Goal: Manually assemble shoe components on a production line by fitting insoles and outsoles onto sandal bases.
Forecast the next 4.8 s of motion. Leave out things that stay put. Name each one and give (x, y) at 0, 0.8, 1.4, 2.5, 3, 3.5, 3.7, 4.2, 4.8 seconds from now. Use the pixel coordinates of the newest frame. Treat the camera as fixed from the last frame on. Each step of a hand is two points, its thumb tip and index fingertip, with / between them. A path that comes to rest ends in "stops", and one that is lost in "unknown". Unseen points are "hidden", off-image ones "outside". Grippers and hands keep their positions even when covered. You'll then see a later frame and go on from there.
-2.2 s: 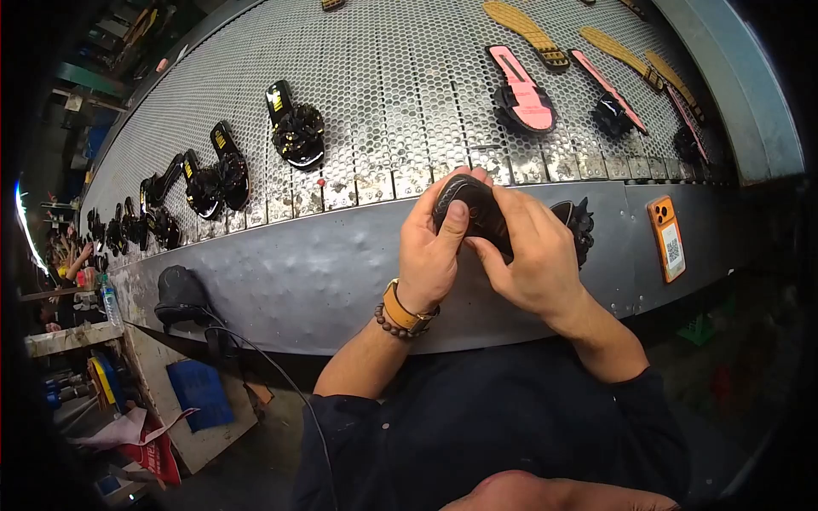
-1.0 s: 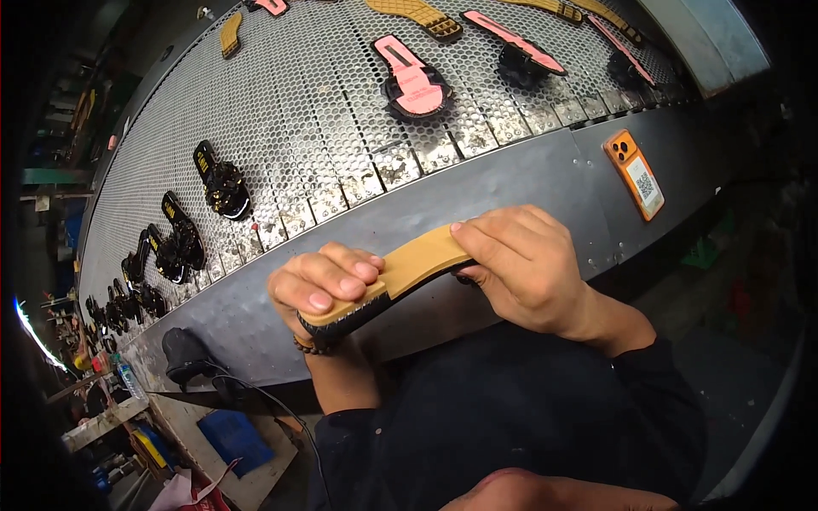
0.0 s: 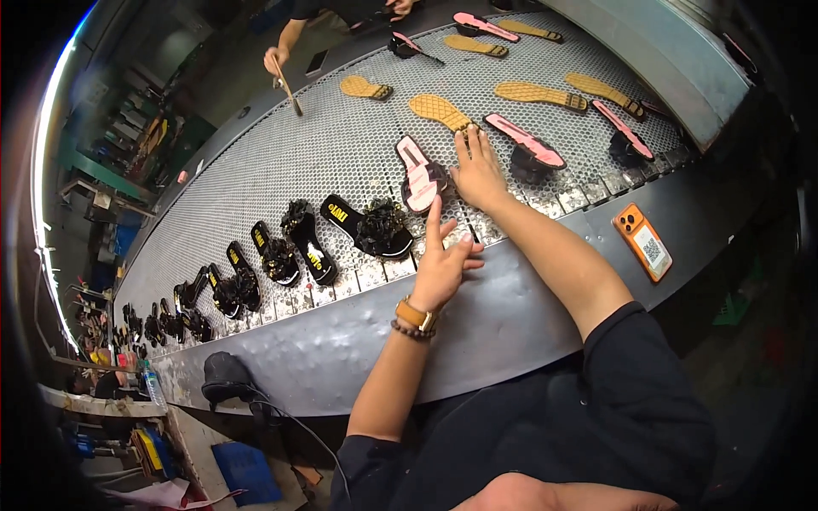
black sandal upper with pink underside: (421, 175) (434, 268) (463, 294) (466, 272) (479, 259) (496, 279) (497, 277) (517, 279) (539, 273)
tan rubber outsole: (442, 112) (481, 238) (540, 254) (537, 291) (529, 287) (511, 284) (512, 282) (528, 283) (546, 276)
left hand: (467, 235)/(435, 199) (353, 245)/(361, 220) (357, 248)/(400, 238) (398, 257)/(438, 234) (439, 255)/(468, 234) (458, 260)/(493, 241) (459, 258)/(495, 241) (472, 253)/(509, 238) (479, 248)/(525, 228)
right hand: (454, 168)/(461, 133) (524, 278)/(514, 254) (536, 267)/(528, 254) (529, 299)/(524, 299) (532, 299)/(530, 304) (519, 285)/(522, 293) (521, 284)/(525, 291) (534, 284)/(536, 292) (544, 275)/(550, 284)

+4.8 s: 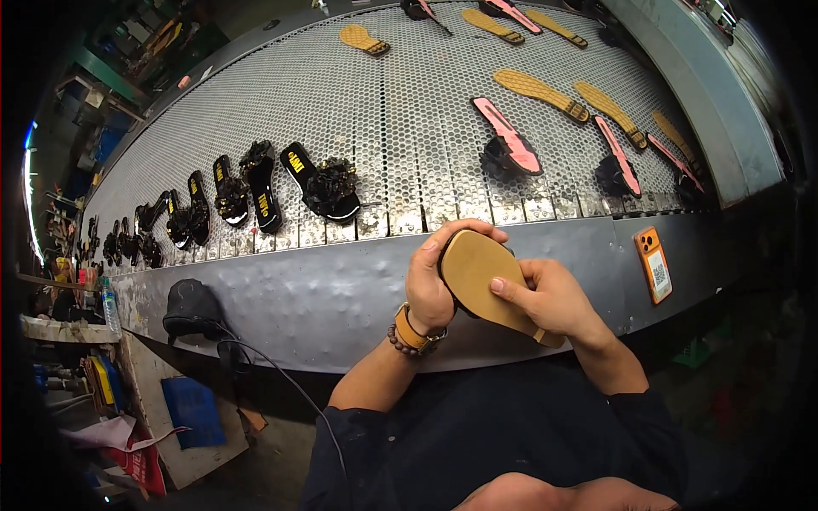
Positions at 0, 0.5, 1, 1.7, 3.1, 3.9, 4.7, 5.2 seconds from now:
black sandal upper with pink underside: (482, 284) (503, 277) (567, 235) (543, 256) (558, 239) (601, 284) (476, 211) (417, 144)
tan rubber outsole: (493, 285) (515, 277) (584, 227) hidden hidden (633, 267) (484, 166) (425, 138)
left hand: (429, 235)/(486, 226) (483, 229)/(497, 220) (477, 225)/(493, 213) (485, 221)/(500, 201) (539, 219)/(528, 190) (547, 357)/(561, 326) (455, 209)/(458, 244) (507, 200)/(484, 166)
right hand: (493, 281)/(500, 290) (520, 294)/(521, 290) (640, 219)/(633, 198) (512, 321)/(510, 284) (541, 265)/(552, 224) (601, 287)/(611, 262) (529, 237)/(518, 249) (544, 213)/(539, 213)

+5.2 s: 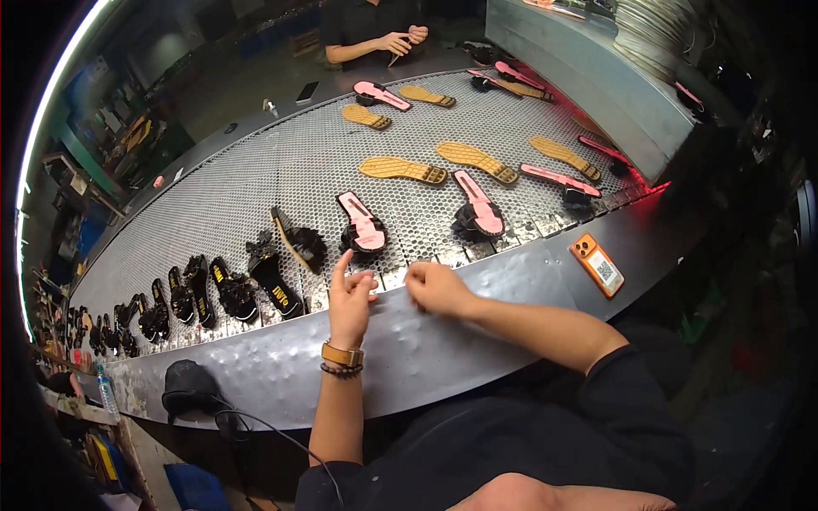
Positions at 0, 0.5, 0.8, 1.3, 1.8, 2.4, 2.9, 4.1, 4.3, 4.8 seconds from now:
black sandal upper with pink underside: (362, 225) (362, 225) (355, 243) (425, 291) (475, 289) (481, 295) (481, 304) (514, 266) stops
tan rubber outsole: (401, 170) (395, 181) (409, 201) (498, 248) (485, 293) (487, 298) (486, 299) hidden hidden (476, 248)
left hand: (367, 277)/(348, 252) (374, 275)/(363, 255) (318, 274)/(299, 265) (368, 267)/(382, 249) (436, 268)/(463, 253) (444, 276)/(469, 255) (447, 267)/(451, 253) (463, 252)/(476, 242) (449, 250)/(477, 245) (495, 247)/(490, 233)
right hand: (408, 279)/(407, 279) (415, 204)/(417, 191) (414, 214)/(417, 205) (505, 276)/(484, 261) (493, 298)/(487, 303) (488, 300)/(491, 301) (517, 318)/(505, 308) (505, 293)/(505, 245) stops

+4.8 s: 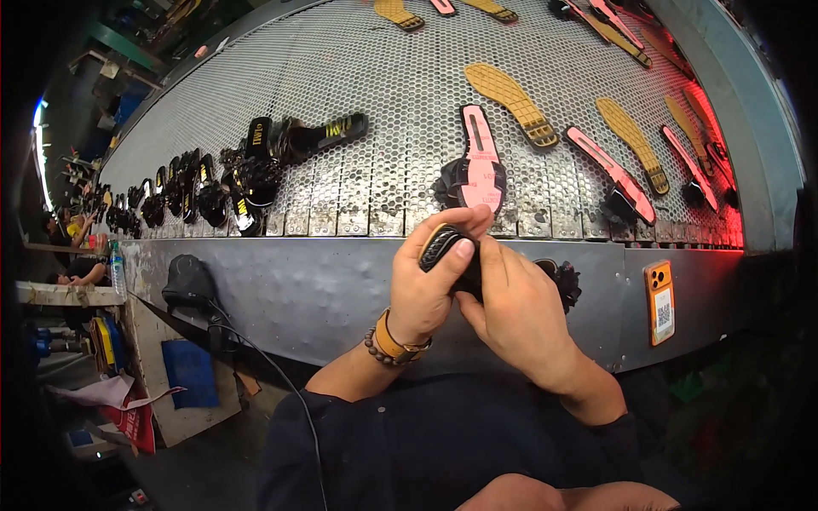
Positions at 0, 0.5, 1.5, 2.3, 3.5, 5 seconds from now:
black sandal upper with pink underside: (486, 268) (495, 274) (433, 270) (368, 138) stops
black sandal upper with pink underside: (479, 160) (479, 160) (479, 160) (479, 160) (547, 283) (696, 278)
tan rubber outsole: (511, 105) (511, 105) (511, 105) (531, 177) (552, 306) (695, 296)
left hand: (464, 242)/(473, 216) (493, 269)/(495, 232) (444, 301)/(455, 292) (480, 241)/(472, 207) (521, 259)/(559, 252) (604, 312)/(594, 258)
right hand: (469, 296)/(486, 241) (485, 295)/(504, 246) (474, 288)/(470, 291) (548, 231)/(556, 188) (557, 316)/(558, 319) (682, 320)/(708, 291)

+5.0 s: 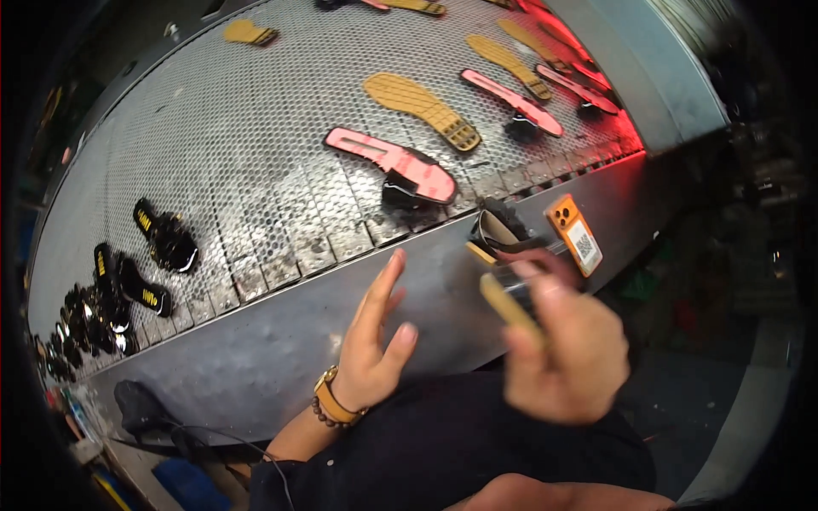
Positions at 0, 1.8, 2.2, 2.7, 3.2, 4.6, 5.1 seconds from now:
black sandal upper with pink underside: (518, 255) (451, 256) (429, 273) (434, 295) (463, 266) (306, 189) (306, 189)
tan rubber outsole: (509, 294) hidden (433, 258) (431, 274) (426, 223) (336, 210) hidden
tan rubber outsole: (422, 110) (422, 110) (422, 110) (422, 110) (422, 110) (431, 102) (524, 203)
left hand: (417, 328)/(399, 262) (412, 246)/(388, 213) (403, 272)/(397, 218) (436, 283)/(393, 217) (476, 281)/(458, 276) (263, 206)/(223, 187) (438, 224)/(426, 200)
right hand: (516, 317)/(543, 268) (416, 290)/(427, 235) (476, 289)/(472, 260) (464, 292)/(442, 290) (483, 268)/(458, 278) (460, 133)/(470, 108) (532, 254)/(541, 226)

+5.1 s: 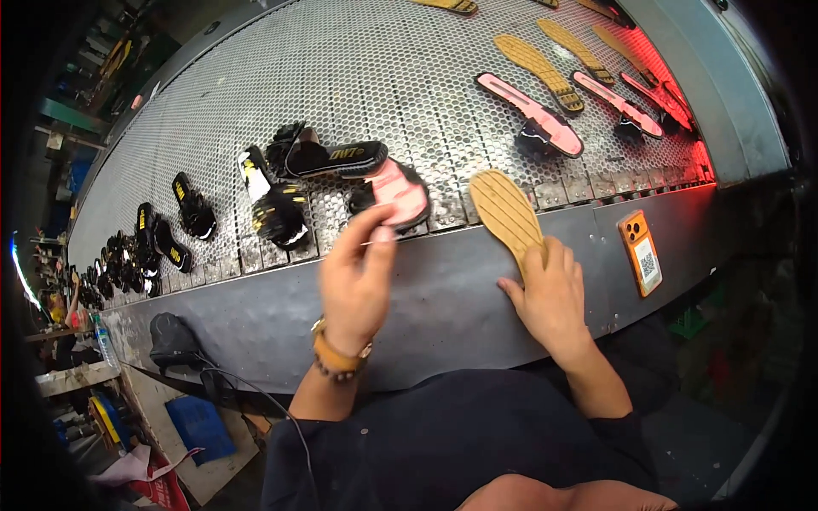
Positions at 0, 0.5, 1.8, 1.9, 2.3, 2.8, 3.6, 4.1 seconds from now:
black sandal upper with pink underside: (390, 192) (403, 277) (481, 263) (482, 262) (498, 275) (515, 277) (535, 267) (656, 204)
tan rubber outsole: (510, 224) (562, 271) (515, 306) (516, 306) (512, 291) (527, 288) (549, 273) (660, 229)
left hand: (386, 237)/(383, 213) (333, 235)/(347, 184) (479, 239)/(481, 216) (481, 242)/(487, 216) (461, 253)/(511, 228) (486, 259)/(522, 231) (506, 217)/(517, 198) (579, 263)/(559, 211)
right hand: (514, 279)/(527, 250) (559, 302)/(543, 272) (526, 304)/(502, 303) (527, 305)/(505, 302) (522, 298)/(517, 295) (529, 288)/(531, 290) (567, 299)/(562, 275) (663, 244)/(672, 205)

